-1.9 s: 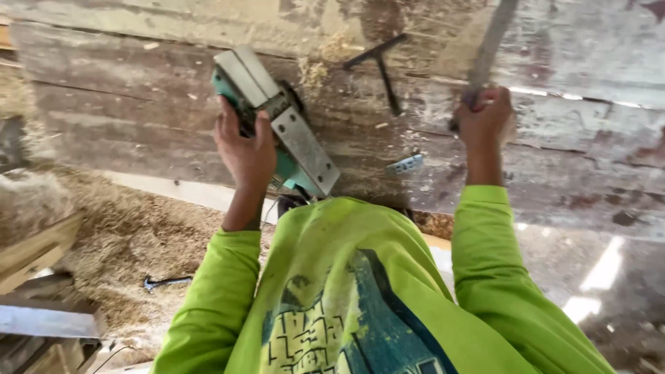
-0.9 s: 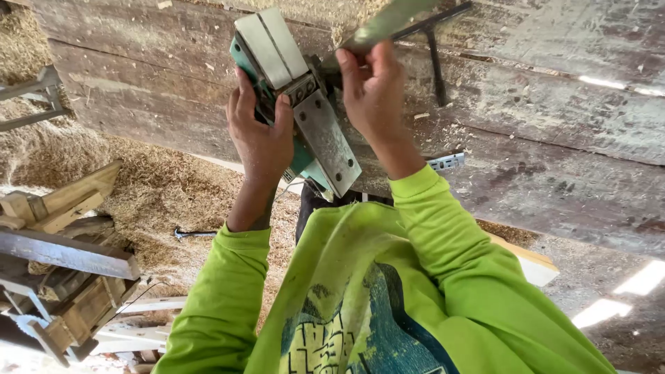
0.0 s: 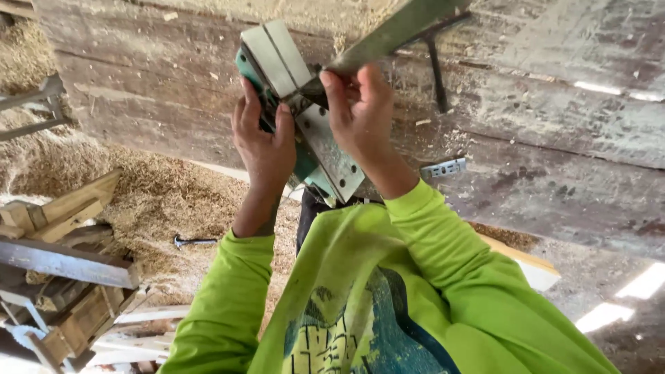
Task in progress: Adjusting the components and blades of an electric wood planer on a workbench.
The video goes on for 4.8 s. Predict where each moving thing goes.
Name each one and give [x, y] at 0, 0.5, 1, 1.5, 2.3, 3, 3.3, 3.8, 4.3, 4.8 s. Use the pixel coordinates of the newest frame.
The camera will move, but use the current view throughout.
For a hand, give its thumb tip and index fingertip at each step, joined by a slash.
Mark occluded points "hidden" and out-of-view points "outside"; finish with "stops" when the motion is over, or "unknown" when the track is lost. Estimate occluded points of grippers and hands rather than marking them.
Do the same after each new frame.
teal electric planer: [298, 112] [303, 111] [305, 108] [303, 109] [295, 110] [302, 117] [324, 114] [363, 87] [324, 127] [278, 95]
metal try square: [387, 37] [377, 30] [330, 100] [331, 100] [314, 115] [316, 114] [318, 111] [388, 85] [383, 85] [297, 93]
left hand: [281, 109]/[243, 73] [284, 107]/[242, 79] [287, 101]/[243, 78] [289, 102]/[241, 77] [286, 103]/[244, 78] [260, 40]/[278, 73] [293, 54]/[299, 45] [333, 40]/[339, 33] [272, 57]/[281, 50] [263, 86]/[241, 68]
right hand: [326, 71]/[335, 73] [349, 70]/[358, 64] [358, 160]/[351, 101] [360, 160]/[352, 101] [344, 182]/[335, 124] [342, 189]/[337, 133] [340, 189]/[338, 133] [402, 167]/[411, 122] [396, 141]/[396, 99] [325, 171]/[320, 115]

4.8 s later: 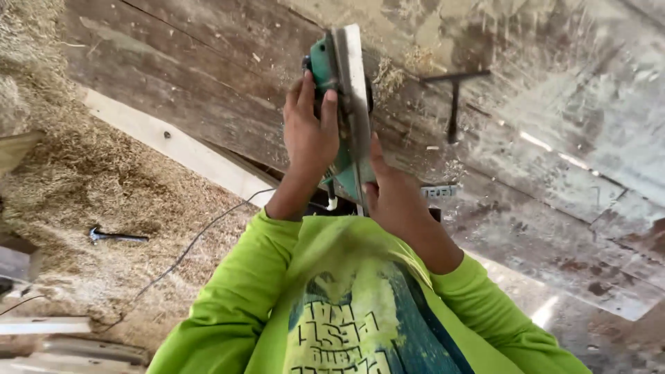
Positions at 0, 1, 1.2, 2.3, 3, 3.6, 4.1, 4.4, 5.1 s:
teal electric planer: [341, 109] [352, 103] [352, 104] [361, 107] stops
metal try square: [359, 112] [366, 106] [365, 107] [379, 112] [407, 79] [423, 79] [428, 82] [433, 79] [421, 78]
left hand: [333, 98]/[310, 75] [341, 96]/[316, 66] [345, 98]/[316, 68] [344, 99]/[316, 67] [343, 98]/[319, 62] [342, 96]/[320, 60] [337, 98]/[317, 63] [340, 98]/[321, 62] [340, 98]/[317, 65]
right hand: [366, 190]/[378, 137] [370, 174]/[386, 114] [372, 174]/[384, 115] [382, 164]/[395, 109] [404, 78]/[412, 74] [411, 77]/[424, 73] [403, 86]/[410, 84] [400, 86]/[410, 87] [405, 80]/[413, 81]

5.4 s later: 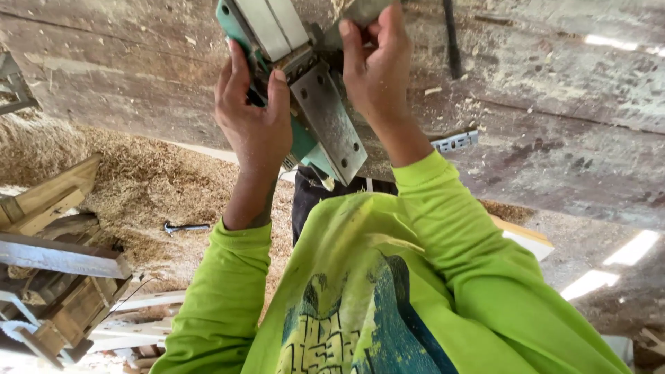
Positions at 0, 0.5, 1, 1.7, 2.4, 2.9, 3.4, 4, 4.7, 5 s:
teal electric planer: [306, 75] [301, 75] [296, 78] [299, 77] [299, 77] [292, 89] [291, 86] [296, 80] [299, 76] [296, 73]
metal try square: [364, 10] [329, 60] [333, 67] [332, 69] [330, 74] [310, 93] [311, 94] [365, 116] [373, 120] [389, 93]
left hand: [272, 77]/[230, 44] [275, 73]/[230, 45] [276, 70]/[230, 45] [279, 74]/[235, 45] [279, 77]/[236, 46] [269, 72]/[238, 47] [271, 74]/[239, 48] [294, 98]/[263, 67] [293, 106]/[280, 73] [293, 107]/[280, 70]
right hand: [348, 23]/[360, 19] [354, 116]/[350, 45] [359, 135]/[350, 68] [360, 136]/[354, 69] [358, 147]/[352, 80] [346, 172]/[343, 109] [346, 176]/[338, 116] [403, 181]/[391, 124] [413, 185]/[396, 137] [421, 182]/[408, 165]

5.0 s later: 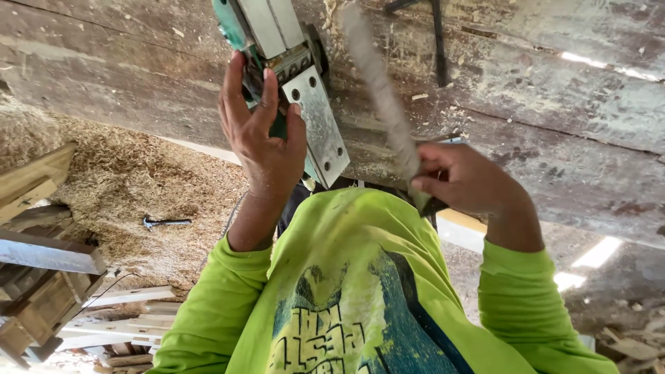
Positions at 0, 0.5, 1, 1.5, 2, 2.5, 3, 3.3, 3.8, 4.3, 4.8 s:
metal try square: [382, 100] [364, 26] [375, 15] [359, 112] [363, 118] [377, 127] [365, 120] [474, 44] [380, 30] [342, 58] [331, 81]
left hand: [288, 108]/[278, 71] [288, 104]/[277, 67] [293, 106]/[282, 69] [292, 110]/[279, 72] [292, 109]/[279, 72] [293, 110]/[283, 73] [292, 112]/[285, 73] [292, 113]/[286, 74] [292, 112]/[286, 74] [286, 73]/[241, 32] [276, 69]/[234, 38]
right hand: [409, 189]/[397, 171] [339, 45]/[348, 43] [360, 40]/[378, 40] [391, 182]/[387, 126] [412, 179]/[399, 125] [417, 183]/[387, 157] [398, 199]/[389, 144] [395, 101]/[405, 99] [343, 57]/[351, 57] [357, 124]/[374, 51] [353, 151]/[350, 86]

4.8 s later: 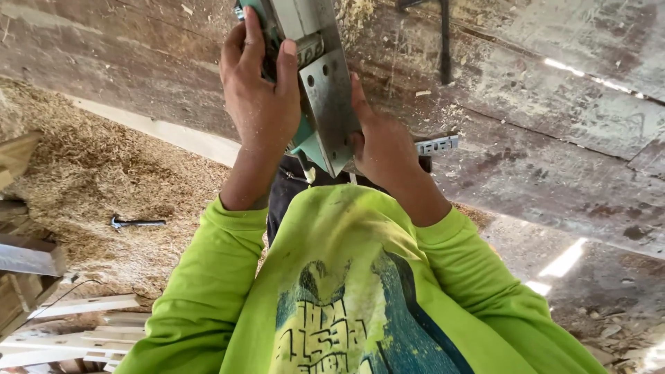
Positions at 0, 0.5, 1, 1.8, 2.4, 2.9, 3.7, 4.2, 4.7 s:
metal try square: [340, 66] [341, 68] [321, 73] [406, 39] [348, 34] [352, 29] [341, 65] [345, 71] [385, 51]
right hand: [355, 139]/[359, 72] [357, 139]/[365, 74] [339, 160]/[343, 94] [375, 64]/[387, 51] [369, 14]/[379, 19] [368, 12]/outside [359, 130]/[365, 62] [357, 139]/[364, 74] [362, 101]/[377, 62]

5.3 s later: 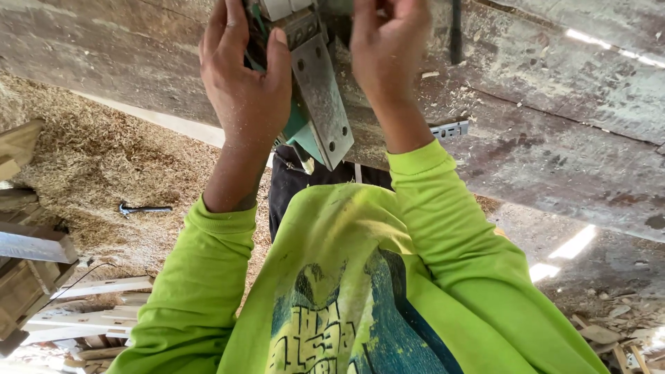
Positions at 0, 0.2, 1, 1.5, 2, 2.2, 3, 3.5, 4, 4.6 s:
teal electric planer: [302, 46] [304, 47] [302, 48] [302, 51] [301, 49] [302, 48] [304, 51] [299, 52] [295, 55] [292, 54]
metal try square: [341, 17] [341, 4] [340, 28] [337, 52] [336, 52] [338, 54] [343, 58] [322, 62] [310, 65] [308, 69]
right hand: outside outside [352, 73]/[372, 3] [353, 121]/[358, 47] [352, 122]/[359, 49] [354, 129]/[359, 57] [355, 138]/[362, 70] [345, 147]/[357, 82] [339, 161]/[344, 96] [338, 165]/[345, 102]

